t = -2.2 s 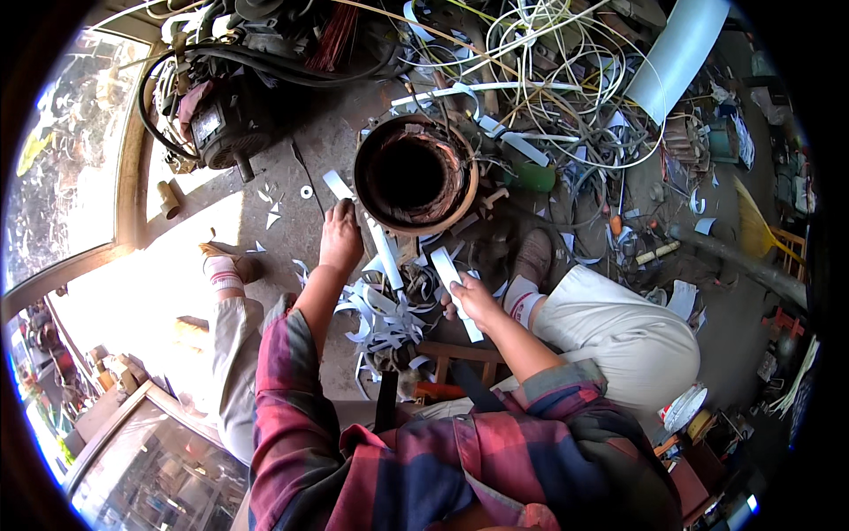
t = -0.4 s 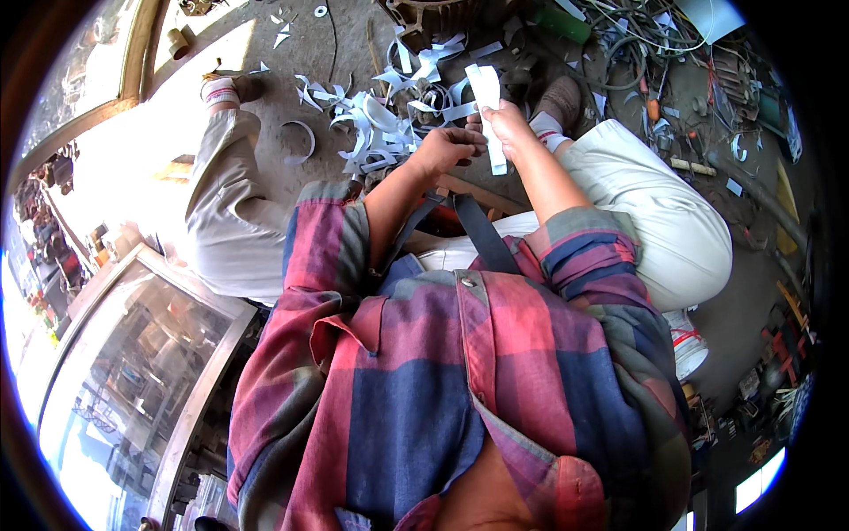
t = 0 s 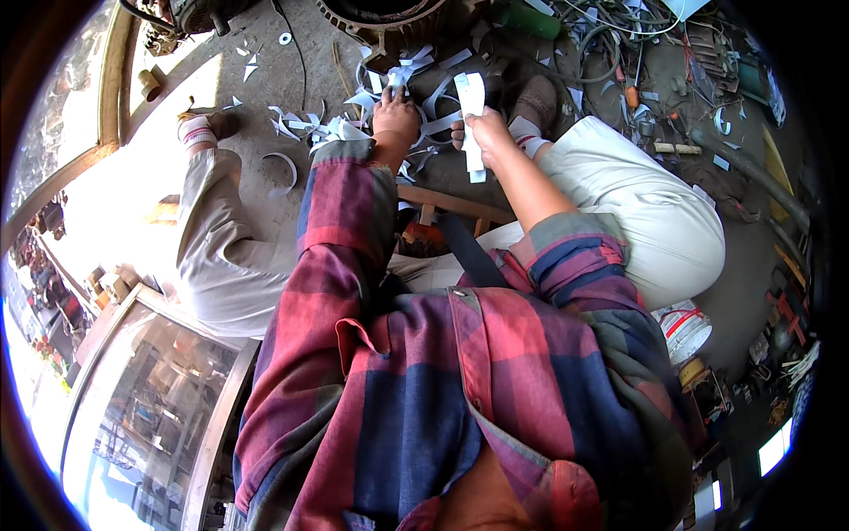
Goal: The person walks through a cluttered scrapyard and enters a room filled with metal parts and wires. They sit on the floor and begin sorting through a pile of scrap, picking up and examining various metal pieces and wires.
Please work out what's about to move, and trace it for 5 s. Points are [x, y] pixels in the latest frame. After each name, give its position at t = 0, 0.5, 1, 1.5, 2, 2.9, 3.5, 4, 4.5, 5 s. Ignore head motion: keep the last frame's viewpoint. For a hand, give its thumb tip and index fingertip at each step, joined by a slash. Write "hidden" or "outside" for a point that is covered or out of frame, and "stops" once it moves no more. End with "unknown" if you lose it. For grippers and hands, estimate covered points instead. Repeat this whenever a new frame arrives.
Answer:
bundle of white paper strips: [472, 123] [460, 122] [474, 118] [469, 122] [464, 109] [459, 117] [475, 109] [474, 110] [449, 108] [435, 132]
long white paper strip: [397, 80] [447, 99] hidden hidden hidden hidden hidden hidden hidden hidden
wide white paper strip: hidden hidden hidden hidden hidden hidden hidden hidden [388, 118] [411, 134]
pile of curled paper scraps: [340, 130] [340, 130] [371, 158] [374, 157] [367, 158] [366, 154] [372, 151] [380, 146] [360, 131] [360, 131]
left hand: [410, 119]/[414, 102] [450, 174]/[452, 133] [348, 124]/[336, 109] [358, 133]/[350, 124] [331, 110]/[334, 94] [349, 155]/[328, 144] [338, 146]/[304, 131] [364, 162]/[356, 152] [368, 112]/[369, 107] [383, 112]/[369, 89]
right hand: [466, 115]/[460, 113] [456, 99]/[447, 109] [466, 105]/[459, 106] [458, 113]/[452, 113] [455, 99]/[449, 101] [444, 110]/[435, 108] [461, 100]/[456, 97] [460, 104]/[453, 100] [439, 109]/[434, 101] [424, 123]/[408, 128]

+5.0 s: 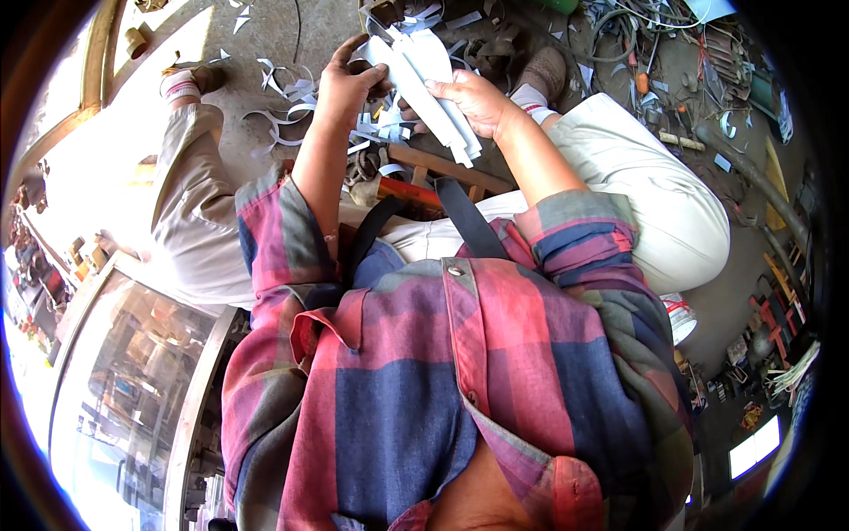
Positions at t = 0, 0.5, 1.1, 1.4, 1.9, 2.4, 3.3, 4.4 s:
bundle of white paper strips: [439, 93] [470, 69] [555, 46] [550, 51] [540, 62] [540, 52] [502, 65] [505, 66]
pile of curled paper scraps: [377, 122] [377, 122] [377, 122] [377, 122] [377, 122] [377, 122] [350, 96] [363, 98]
left hand: [385, 67]/[371, 43] [443, 104]/[430, 112] [411, 143]/[400, 138] [399, 134]/[394, 126] [469, 100]/[470, 82] [427, 92]/[423, 74] [365, 93]/[360, 92] [326, 124]/[329, 119]
right hand: [428, 82]/[409, 87] [463, 54]/[452, 54] [553, 36]/[548, 34] [545, 33]/[538, 28] [535, 47]/[530, 43] [533, 39]/[524, 42] [487, 54]/[478, 49] [495, 50]/[486, 49]

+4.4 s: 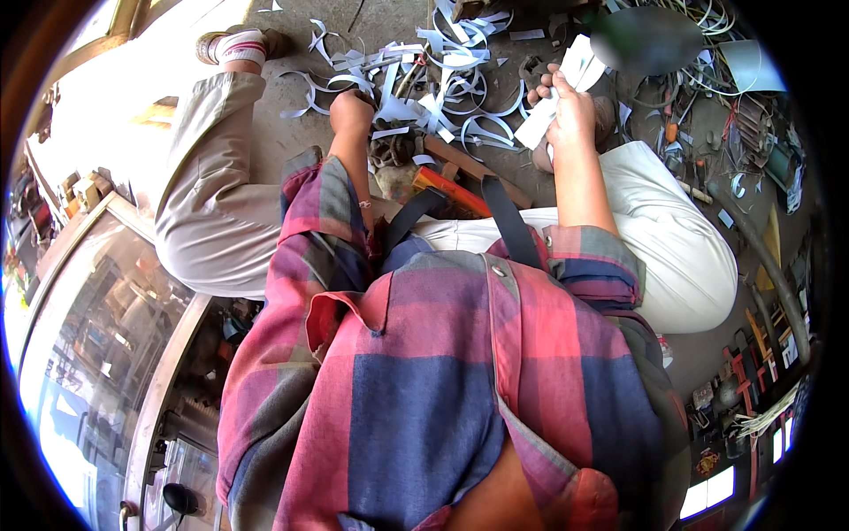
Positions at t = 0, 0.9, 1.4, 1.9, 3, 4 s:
bundle of white paper strips: [561, 90] [539, 88] [552, 83] [550, 94] [547, 93] [532, 92]
wide white paper strip: hidden hidden hidden hidden [407, 146] [393, 103]
pile of curled paper scraps: [405, 85] [405, 85] [405, 85] [405, 85] [401, 104] [413, 92]
metal scissors: [409, 77] [409, 77] [409, 77] [409, 77] [337, 70] [354, 48]
dirty work gloves: [393, 161] [393, 161] [393, 161] [397, 174] [349, 168] [349, 168]
small dark scrap piece: [361, 94] [111, 140] hidden hidden hidden hidden
left hand: [365, 101]/[369, 97] [127, 135]/[120, 131] [164, 69]/[165, 57] [393, 154]/[410, 136] [337, 121]/[339, 116] [347, 95]/[347, 84]
right hand: [556, 72]/[547, 69] [526, 74]/[519, 71] [541, 67]/[533, 64] [543, 73]/[534, 69] [537, 75]/[529, 69] [520, 80]/[511, 75]

